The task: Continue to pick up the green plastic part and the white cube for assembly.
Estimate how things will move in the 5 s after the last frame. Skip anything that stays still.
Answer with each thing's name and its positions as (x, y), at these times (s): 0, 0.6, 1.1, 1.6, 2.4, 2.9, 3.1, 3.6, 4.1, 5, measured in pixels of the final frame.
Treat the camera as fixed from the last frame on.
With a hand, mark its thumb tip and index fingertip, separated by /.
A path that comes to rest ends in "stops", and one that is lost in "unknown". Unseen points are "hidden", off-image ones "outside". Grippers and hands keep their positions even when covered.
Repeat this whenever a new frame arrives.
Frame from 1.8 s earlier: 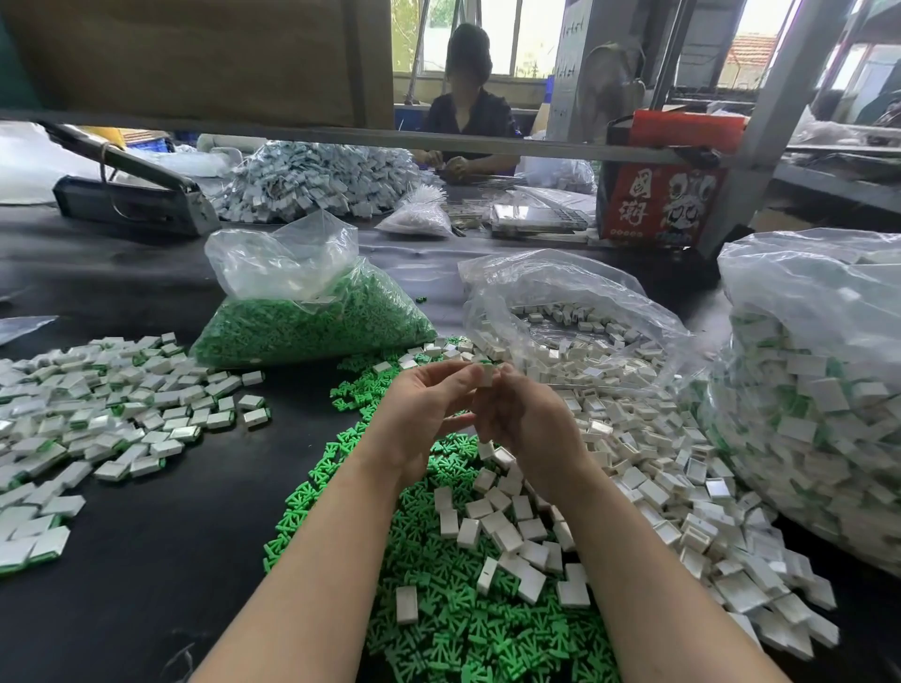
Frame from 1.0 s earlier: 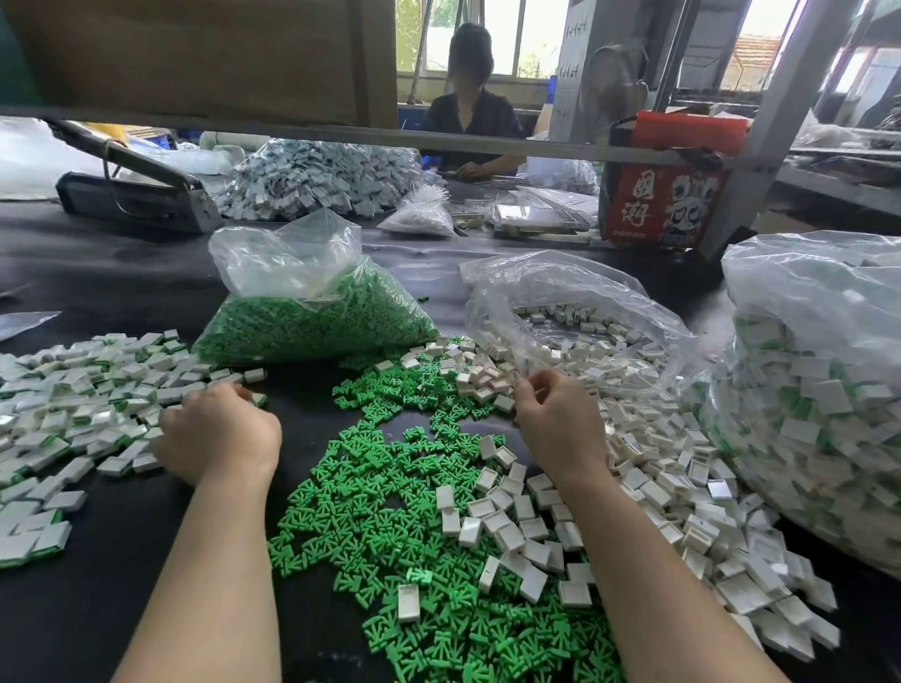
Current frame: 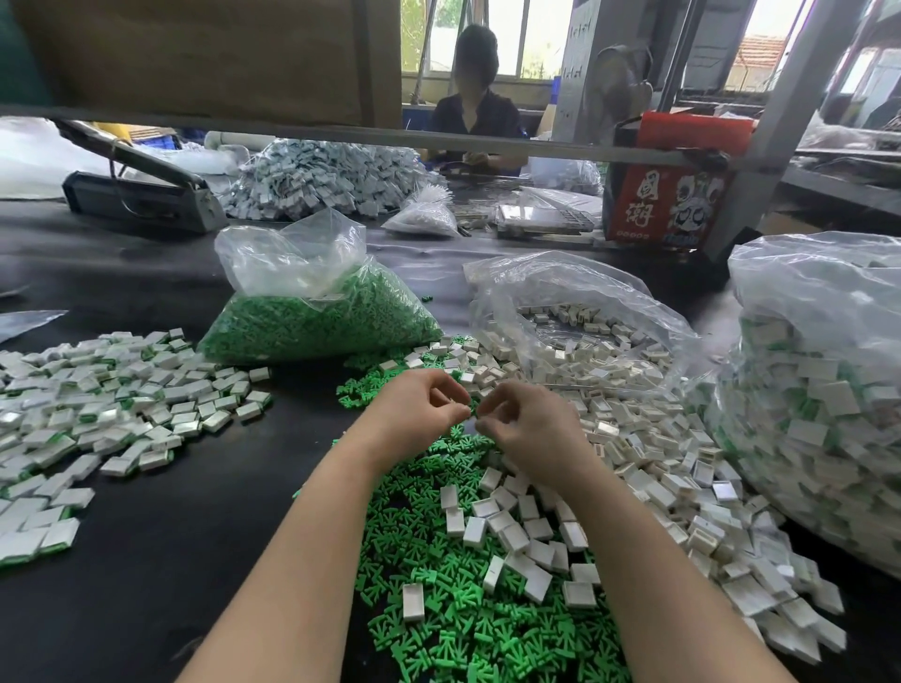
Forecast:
small white plastic cube: hidden (463, 365) (457, 360) (454, 360) (472, 374) (476, 366) (475, 362) (474, 356) (475, 358) (477, 381)
left hand: (466, 408)/(468, 405) (464, 382)/(460, 365) (464, 374)/(466, 362) (461, 370)/(459, 357) (471, 379)/(460, 367) (483, 370)/(463, 356) (487, 375)/(465, 361) (473, 367)/(469, 356) (479, 368)/(475, 363) (478, 384)/(478, 407)
right hand: (468, 422)/(476, 417) (454, 443)/(458, 423) (462, 432)/(468, 437) (445, 455)/(449, 446) (499, 370)/(498, 361) (505, 366)/(494, 355) (496, 362)/(489, 356) (499, 367)/(488, 355) (495, 366)/(496, 359) (493, 379)/(490, 404)

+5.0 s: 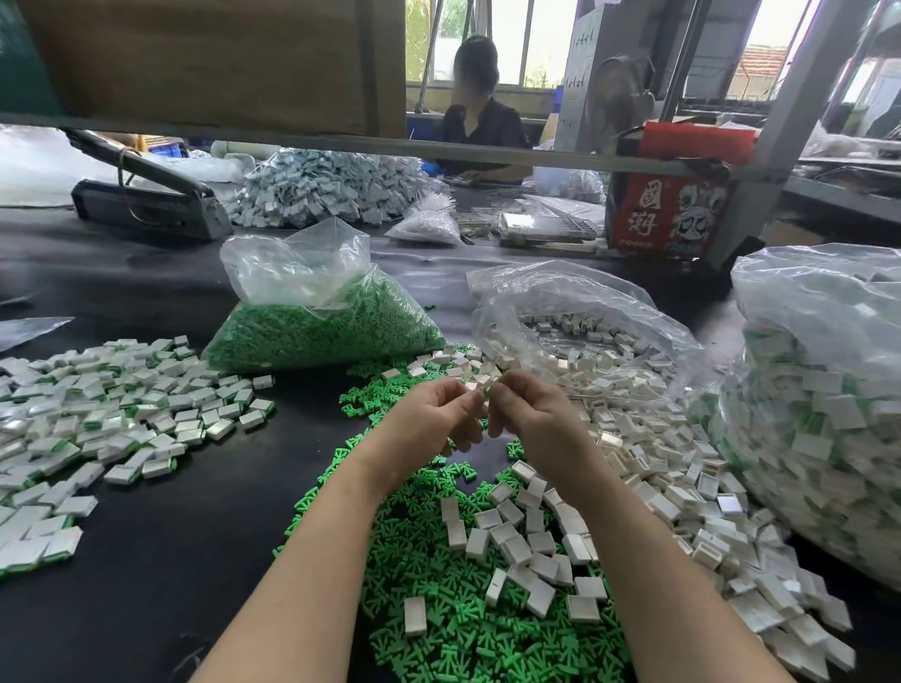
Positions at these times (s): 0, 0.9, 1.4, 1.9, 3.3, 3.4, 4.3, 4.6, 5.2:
small white plastic cube: (480, 391) (491, 391) (491, 394) (493, 393) (489, 407) (489, 408) (493, 399) (494, 403) (492, 389)
small green plastic clip: (489, 391) (497, 394) (495, 397) (496, 395) (497, 409) (497, 408) (498, 399) (498, 403) (496, 390)
left hand: (481, 394)/(481, 417) (492, 395)/(496, 419) (490, 399)/(495, 422) (493, 396)/(489, 427) (490, 406)/(492, 435) (490, 406)/(493, 434) (491, 402)/(510, 418) (495, 404)/(510, 425) (493, 391)/(503, 416)
right hand: (496, 389)/(492, 414) (504, 396)/(499, 418) (499, 398)/(498, 429) (498, 394)/(492, 420) (491, 413)/(496, 444) (491, 412)/(495, 443) (502, 394)/(492, 436) (500, 406)/(493, 440) (498, 410)/(484, 427)

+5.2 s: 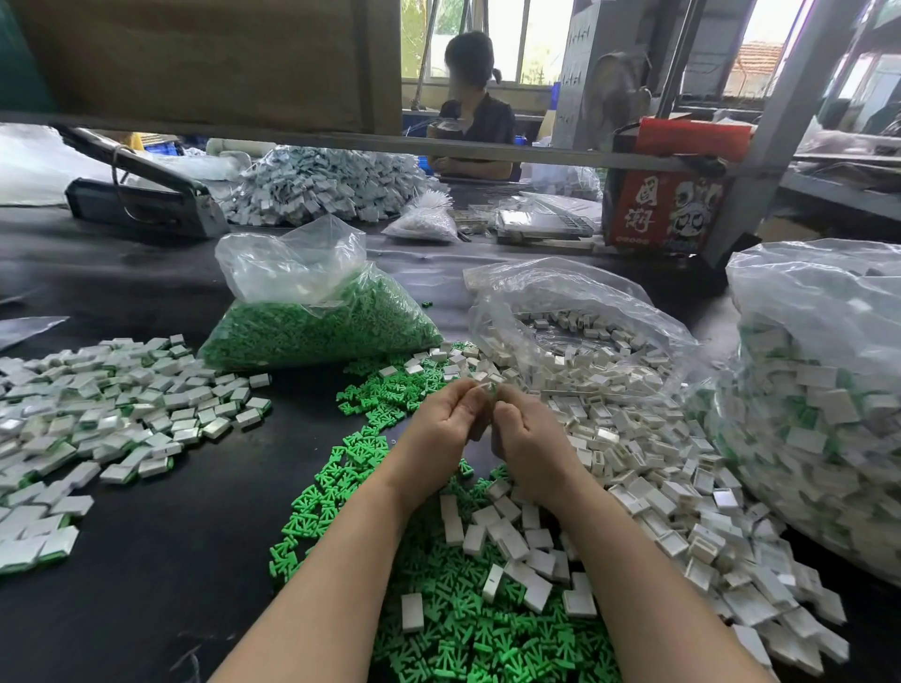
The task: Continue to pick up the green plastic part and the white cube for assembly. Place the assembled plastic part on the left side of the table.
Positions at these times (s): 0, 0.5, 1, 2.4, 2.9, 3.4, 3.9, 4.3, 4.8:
small white plastic cube: (489, 386) (499, 377) (493, 373) (490, 371) (285, 374) hidden hidden hidden hidden
left hand: (490, 388)/(500, 412) (495, 379)/(520, 362) (486, 384)/(505, 381) (487, 378)/(500, 375) (289, 364)/(300, 365) (235, 386)/(260, 364) (450, 426)/(455, 415) (465, 415)/(472, 406) (454, 390)/(455, 380)
right hand: (495, 407)/(481, 424) (505, 359)/(467, 409) (498, 367)/(459, 386) (498, 373)/(470, 402) (508, 391)/(513, 398) (533, 403)/(527, 396) (534, 420)/(539, 408) (496, 403)/(503, 383) (485, 393)/(484, 383)

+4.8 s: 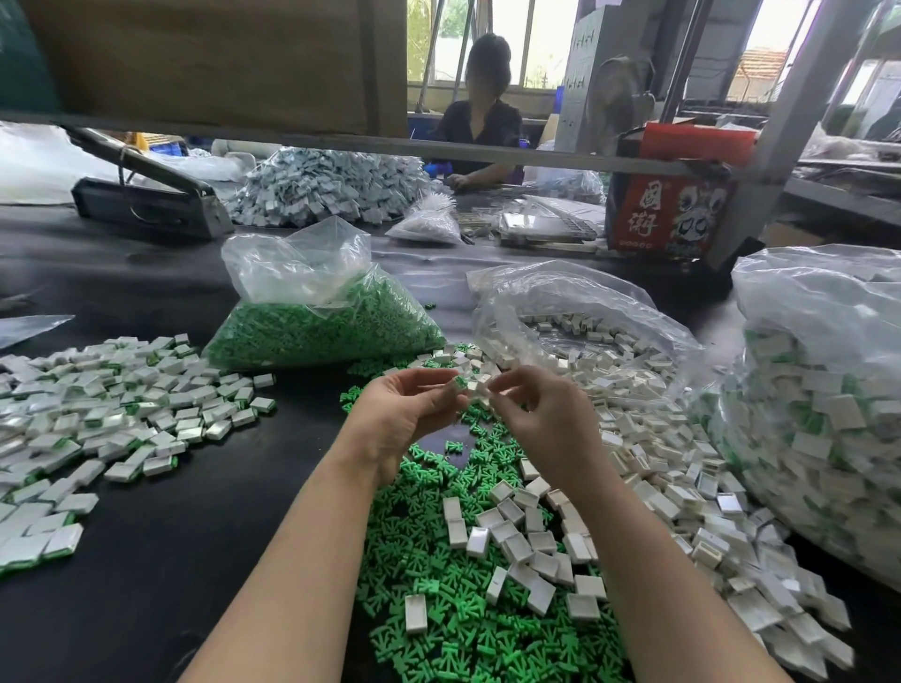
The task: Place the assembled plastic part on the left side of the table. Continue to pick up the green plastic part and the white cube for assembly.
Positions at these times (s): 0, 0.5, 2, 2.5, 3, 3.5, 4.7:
left hand: (458, 392)/(460, 382) (476, 398)/(472, 389) (474, 391)/(484, 386) (483, 390)/(477, 393) (491, 389)/(486, 396) (493, 390)/(485, 395) (268, 416)/(272, 402)
right hand: (489, 395)/(488, 385) (478, 397)/(478, 389) (490, 372)/(462, 419) (483, 377)/(466, 427) (482, 379)/(474, 423) (484, 380)/(487, 427) (544, 396)/(548, 404)

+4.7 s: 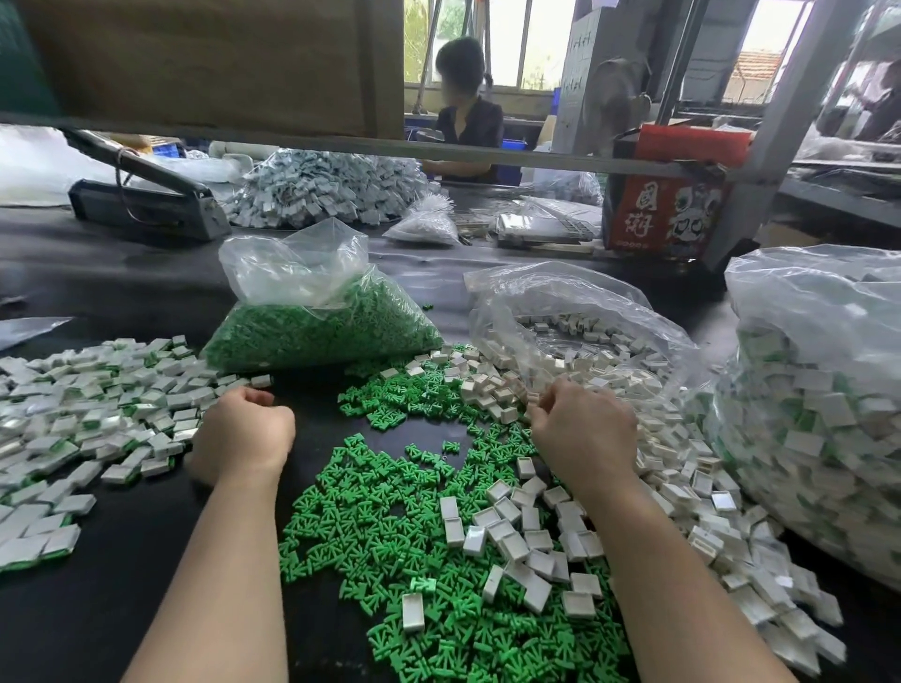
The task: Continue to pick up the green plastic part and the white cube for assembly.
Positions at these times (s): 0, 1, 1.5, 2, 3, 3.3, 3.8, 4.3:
small white plastic cube: hidden hidden hidden (465, 383) (450, 367) (473, 368) (479, 367) (478, 382)
small green plastic clip: hidden hidden hidden (485, 386) (485, 356) (493, 365) (489, 366) (487, 379)
left hand: (266, 416)/(270, 402) (489, 401)/(488, 404) (475, 385)/(456, 387) (485, 400)/(472, 367) (454, 373)/(463, 354) (478, 376)/(479, 360) (486, 381)/(483, 366) (487, 389)/(487, 404)
right hand: (540, 396)/(544, 403) (481, 408)/(493, 393) (455, 454)/(463, 442) (493, 397)/(486, 385) (502, 377)/(492, 360) (502, 371)/(501, 361) (494, 374)/(496, 363) (490, 379)/(491, 371)

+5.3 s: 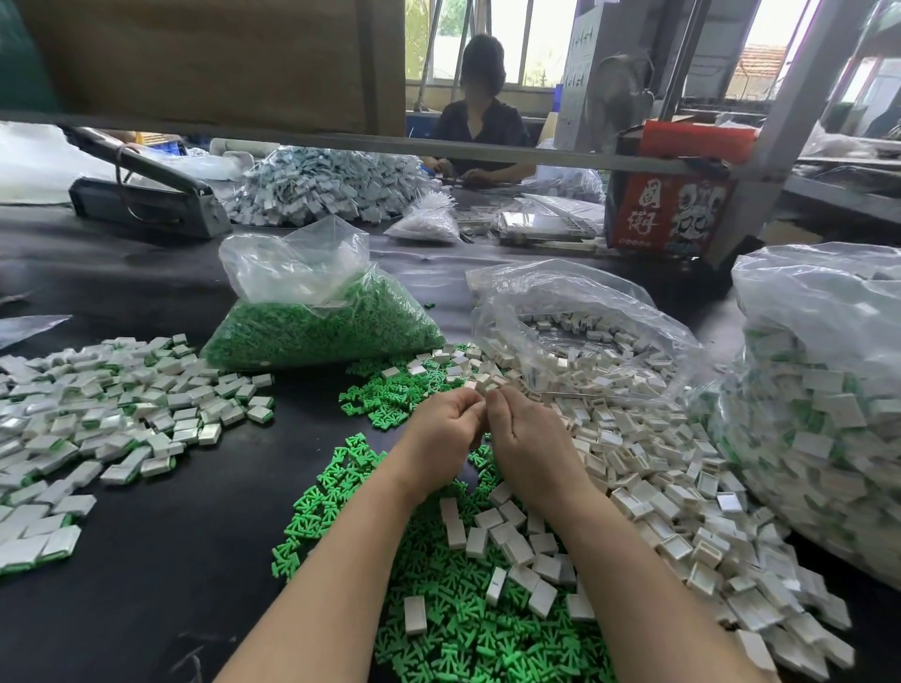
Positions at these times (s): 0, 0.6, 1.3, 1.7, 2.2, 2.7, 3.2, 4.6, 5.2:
small white plastic cube: (486, 394) (498, 395) (492, 402) (489, 406) (497, 400) (501, 394) (495, 392) (490, 416) (490, 412)
small green plastic clip: hidden (502, 397) (495, 403) (498, 403) (501, 403) (505, 395) (501, 393) (493, 418) hidden
left hand: (485, 403)/(493, 427) (493, 403)/(503, 424) (496, 412)/(501, 434) (493, 413)/(499, 436) (499, 410)/(507, 432) (497, 401)/(503, 423) (498, 404)/(501, 427) (495, 422)/(490, 442) (490, 415)/(514, 420)
right hand: (490, 389)/(485, 419) (508, 377)/(490, 416) (501, 392)/(494, 434) (497, 404)/(490, 436) (510, 393)/(496, 428) (514, 382)/(496, 414) (512, 383)/(499, 424) (495, 412)/(506, 454) (491, 409)/(491, 442)

